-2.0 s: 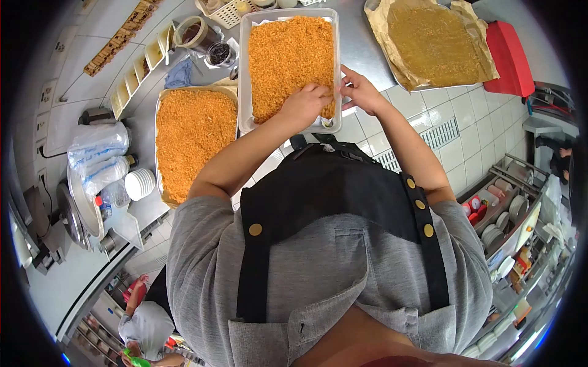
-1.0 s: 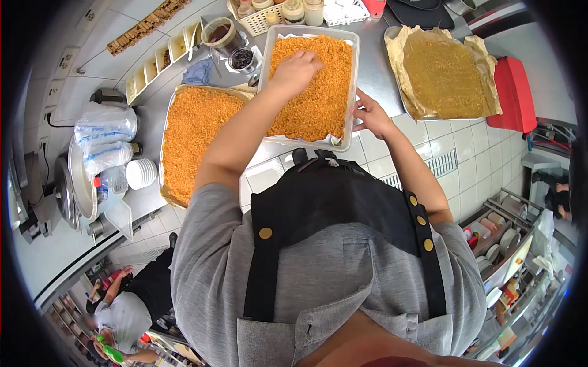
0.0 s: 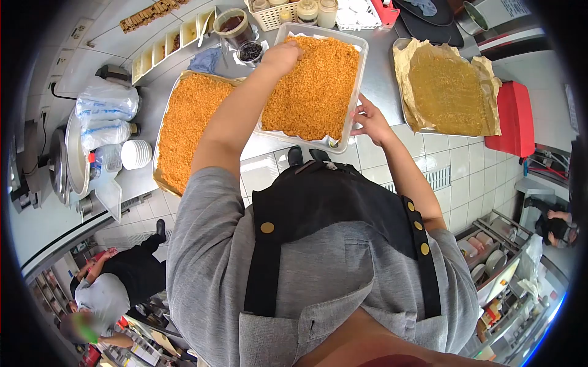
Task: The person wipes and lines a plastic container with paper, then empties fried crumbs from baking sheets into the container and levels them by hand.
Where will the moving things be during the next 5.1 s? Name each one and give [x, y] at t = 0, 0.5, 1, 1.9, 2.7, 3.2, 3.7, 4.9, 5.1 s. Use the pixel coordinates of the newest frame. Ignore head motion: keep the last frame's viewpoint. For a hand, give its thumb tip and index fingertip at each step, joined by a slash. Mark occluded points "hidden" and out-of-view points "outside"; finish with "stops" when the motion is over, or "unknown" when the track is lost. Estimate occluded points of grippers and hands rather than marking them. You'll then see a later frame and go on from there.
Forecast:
clear plastic container of crumbs: [312, 87] [314, 88] [316, 86] [303, 91] [313, 89] [283, 105] stops
brown parchment sheet with orange crumbs: [195, 128] [195, 128] [195, 128] [195, 128] [195, 128] [203, 137] stops
left hand: [293, 58]/[297, 58] [297, 67]/[298, 64] [302, 70]/[302, 71] [307, 103]/[307, 101] [187, 162]/[185, 157] [164, 196]/[169, 196] [164, 188]/[168, 189] [157, 194]/[156, 196] [160, 186]/[154, 190]
right hand: [350, 116]/[357, 92] [350, 116]/[357, 95] [349, 96]/[366, 63] [326, 90]/[328, 61] [349, 53]/[352, 33] [184, 74]/[182, 73] [183, 73]/[180, 72] [183, 69]/[178, 66] [182, 74]/[180, 73]

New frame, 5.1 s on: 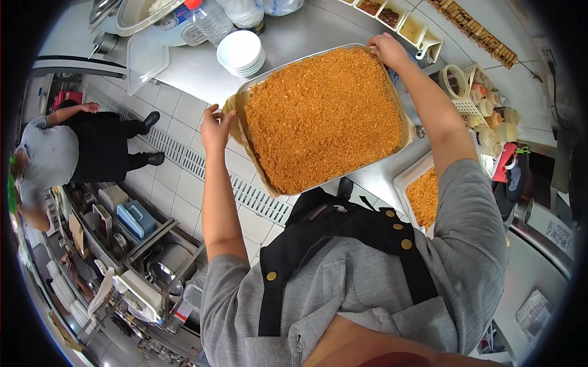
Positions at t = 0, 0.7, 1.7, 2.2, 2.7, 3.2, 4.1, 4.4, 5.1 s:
brown parchment sheet with orange crumbs: [320, 117] [321, 123] [329, 131] [325, 129] [330, 130] [326, 128] [321, 119] [318, 111] [320, 121]
left hand: [232, 113]/[217, 108] [222, 117]/[221, 114] [242, 154]/[245, 149] [279, 210]/[270, 160] [269, 194]/[273, 162] [272, 194]/[278, 182] [262, 157]/[258, 153] [258, 149]/[252, 147] [277, 175]/[269, 137]
right hand: [373, 50]/[371, 45] [388, 65]/[388, 60] [406, 96]/[396, 94] [414, 153]/[392, 109] [415, 142]/[395, 113] [408, 132]/[402, 127] [397, 112]/[396, 107] [399, 104]/[399, 102] [398, 114]/[404, 109]

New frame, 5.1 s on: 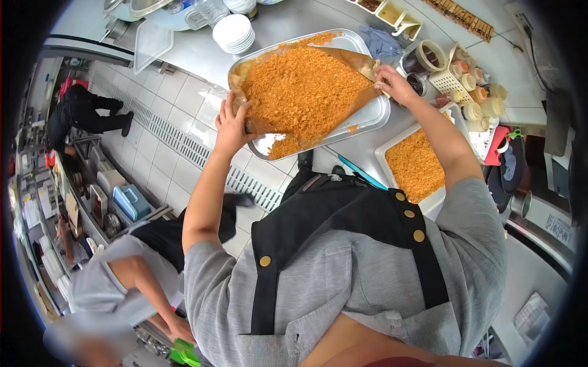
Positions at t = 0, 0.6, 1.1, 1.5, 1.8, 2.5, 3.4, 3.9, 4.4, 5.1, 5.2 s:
brown parchment sheet with orange crumbs: [303, 95] [301, 87] [299, 86] [302, 82] [302, 81] [299, 86] [311, 94] [306, 78] [309, 75] [307, 67] [314, 65]
left hand: [258, 139]/[251, 101] [252, 116]/[244, 99] [247, 104]/[239, 96] [241, 103]/[239, 88] [263, 124]/[251, 85] [252, 116]/[251, 95] [256, 117]/[256, 100] [249, 102]/[243, 95] [246, 94]/[245, 88] [229, 76]/[227, 73] [226, 71]/[225, 66]
right hand: [376, 85]/[381, 80] [369, 82]/[373, 77] [366, 78]/[371, 73] [371, 71]/[377, 73] [367, 66]/[374, 65] [368, 73]/[367, 64] [371, 105]/[369, 95] [367, 75]/[370, 72] [367, 69]/[368, 68] [379, 67]/[384, 67] [391, 74]/[396, 74]

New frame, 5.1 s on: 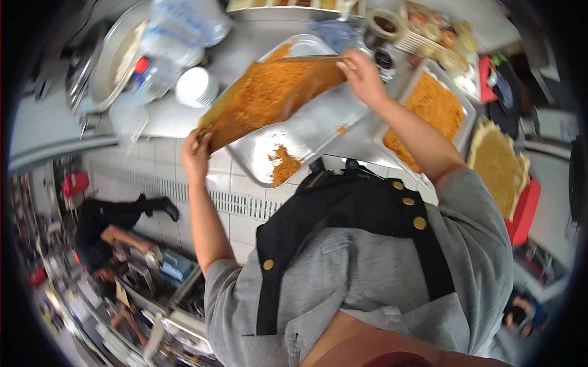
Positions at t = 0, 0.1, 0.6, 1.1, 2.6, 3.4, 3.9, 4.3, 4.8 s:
clear plastic container of crumbs: [426, 119] [426, 119] [426, 119] [426, 119] [426, 119] [426, 137] [425, 128] stops
brown parchment sheet with orange crumbs: [272, 95] [277, 92] [411, 93] [445, 101] [507, 138] [514, 140] [527, 143] [520, 121] [518, 128]
left hand: [208, 133]/[205, 130] [204, 130]/[200, 125] [313, 47]/[310, 35] [458, 42]/[463, 37] [553, 83]/[555, 82] [557, 95]/[557, 104] [557, 132]/[559, 118] unknown
right hand: [338, 64]/[342, 61] [351, 66]/[356, 63] [471, 128]/[472, 128] [442, 150]/[444, 148] [449, 165]/[453, 159] [419, 166]/[419, 168] [473, 157]/[491, 147] [533, 109]/[551, 92] [538, 105]/[551, 88]

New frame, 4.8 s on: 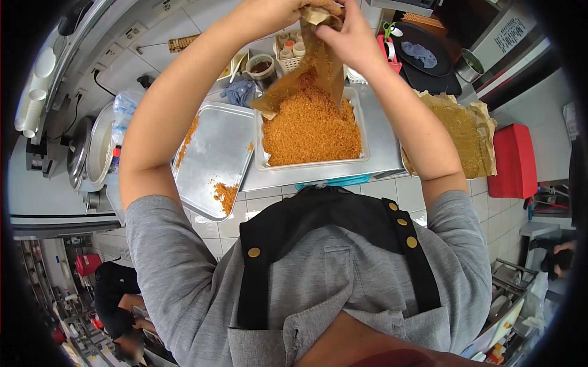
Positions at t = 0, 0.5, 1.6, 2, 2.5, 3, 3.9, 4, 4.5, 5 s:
brown parchment sheet with orange crumbs: [311, 64] [317, 40] [302, 74] [308, 59] [307, 81] [313, 76] [310, 80] [309, 83] [300, 84] [302, 80]
left hand: [315, 14]/[334, 10] [330, 55]/[283, 12] [276, 26]/[271, 13] [279, 88]/[259, 68] [275, 71]/[278, 62] [275, 99]/[285, 88] [306, 106]/[320, 97] [319, 108]/[329, 97] [312, 146]/[321, 130] [286, 148]/[299, 141]
right hand: [310, 27]/outside [317, 21]/[326, 10] [305, 30]/[296, 21] [315, 14]/outside [294, 67]/[291, 37] [305, 63]/[301, 52] [311, 57]/[299, 52] [311, 58]/[301, 54] [319, 54]/[317, 52] [320, 40]/[312, 36]

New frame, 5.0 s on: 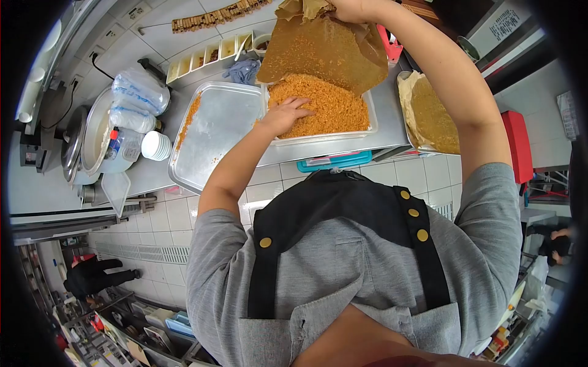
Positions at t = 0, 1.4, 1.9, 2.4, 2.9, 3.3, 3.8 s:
brown parchment sheet with orange crumbs: [320, 48] hidden hidden [335, 37] [335, 38] [339, 46] [334, 43]

